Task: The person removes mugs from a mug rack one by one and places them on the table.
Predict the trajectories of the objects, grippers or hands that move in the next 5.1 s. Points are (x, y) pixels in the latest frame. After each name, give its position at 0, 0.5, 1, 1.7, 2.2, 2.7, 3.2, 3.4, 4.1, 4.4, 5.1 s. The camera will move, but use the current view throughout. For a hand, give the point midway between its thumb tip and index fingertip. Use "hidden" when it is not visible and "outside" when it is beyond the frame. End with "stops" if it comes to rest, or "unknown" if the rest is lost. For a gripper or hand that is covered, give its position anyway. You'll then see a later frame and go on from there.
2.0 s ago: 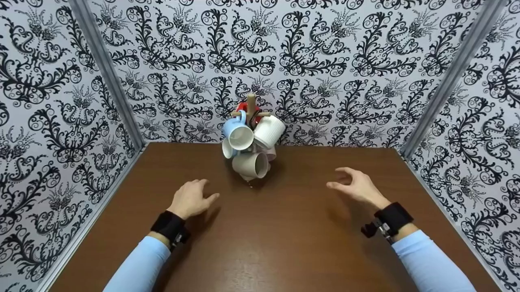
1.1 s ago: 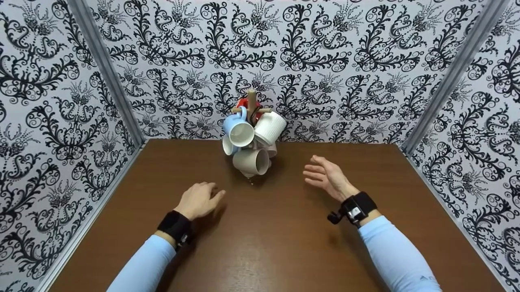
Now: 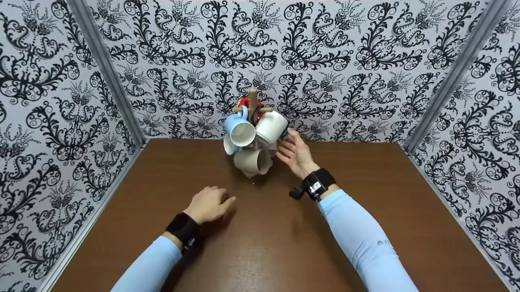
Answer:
white mug with black rim and handle: (271, 127) (270, 128) (270, 128) (271, 128) (274, 126) (278, 124) (281, 123) (282, 123) (286, 124) stops
left hand: (232, 200) (235, 203) (236, 203) (236, 204) (236, 205) (236, 206) (238, 206) (239, 206) (243, 203) (245, 201) (246, 196)
right hand: (291, 136) (279, 127) (272, 123) (272, 121) (275, 117) (278, 114) (282, 113) (283, 113) (285, 114) (287, 115) (286, 121)

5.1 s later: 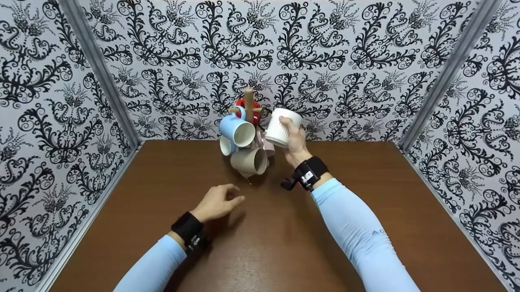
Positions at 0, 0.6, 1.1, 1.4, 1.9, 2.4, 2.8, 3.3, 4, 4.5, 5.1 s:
white mug with black rim and handle: (283, 127) (281, 133) (279, 140) (277, 143) (273, 151) (273, 160) (271, 167) (268, 175) (265, 182) (265, 185) (263, 191)
left hand: (244, 197) (245, 194) (247, 194) (247, 193) (244, 190) (246, 185) (247, 181) (246, 180) (247, 184) (249, 189) (243, 197)
right hand: (282, 120) (280, 126) (277, 133) (274, 137) (271, 146) (269, 155) (269, 162) (265, 171) (263, 178) (262, 182) (259, 188)

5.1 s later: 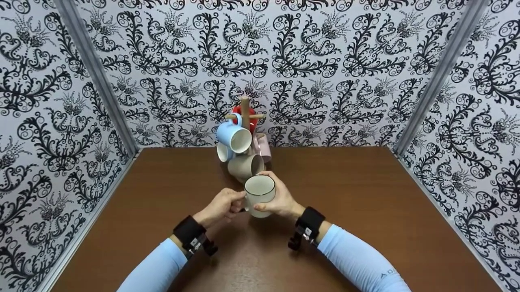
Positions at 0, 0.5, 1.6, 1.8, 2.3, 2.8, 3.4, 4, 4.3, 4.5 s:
white mug with black rim and handle: (260, 195) (259, 195) (251, 191) (249, 189) (242, 189) (232, 184) (223, 182) (209, 182) (201, 183) (198, 183)
left hand: (240, 202) (240, 203) (233, 202) (232, 201) (224, 200) (216, 198) (208, 197) (195, 198) (188, 199) (185, 199)
right hand: (256, 193) (254, 194) (264, 195) (266, 196) (275, 197) (284, 196) (292, 195) (297, 197) stops

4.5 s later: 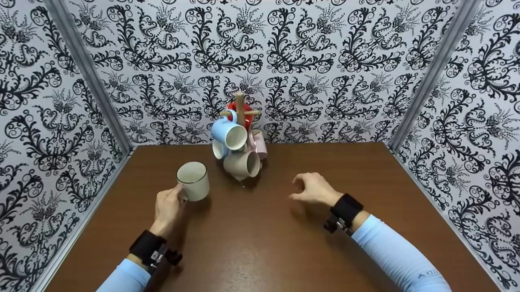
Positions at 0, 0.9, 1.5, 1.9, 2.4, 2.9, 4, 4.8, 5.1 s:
white mug with black rim and handle: (193, 181) (172, 191) (161, 195) (154, 198) (151, 197) stops
left hand: (180, 197) (160, 205) (150, 208) (143, 210) (141, 208) (146, 214) (133, 204) (182, 188) (204, 193)
right hand: (293, 193) (295, 195) (295, 196) (294, 196) (293, 195) (288, 194) (284, 187) (281, 182) (279, 180)

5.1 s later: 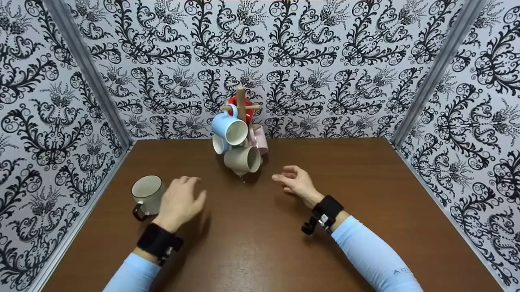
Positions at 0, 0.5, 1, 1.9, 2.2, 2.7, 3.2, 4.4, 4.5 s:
beige ceramic mug: (242, 159) (242, 159) (242, 159) (242, 159) (242, 158) (246, 158) (252, 157) (257, 154) (257, 154)
left hand: (204, 188) (229, 200) (230, 207) (231, 205) (231, 206) (229, 201) (227, 203) (231, 207) (231, 207)
right hand: (280, 175) (271, 170) (266, 165) (253, 163) (249, 163) (253, 160) (262, 151) stops

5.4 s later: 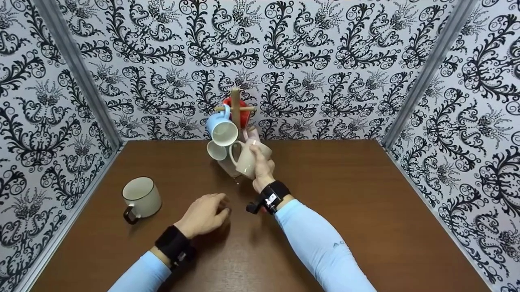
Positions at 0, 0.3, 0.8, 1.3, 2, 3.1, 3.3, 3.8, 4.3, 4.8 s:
beige ceramic mug: (252, 159) (253, 160) (256, 162) (262, 164) (263, 169) (259, 177) (258, 178) (257, 181) (255, 184) (254, 188)
left hand: (230, 209) (232, 206) (234, 207) (234, 206) (236, 204) (236, 184) (235, 181) (234, 181) (237, 184) (232, 192)
right hand: (256, 153) (256, 153) (259, 154) (265, 156) (263, 159) (257, 170) (256, 171) (254, 174) (251, 176) (250, 182)

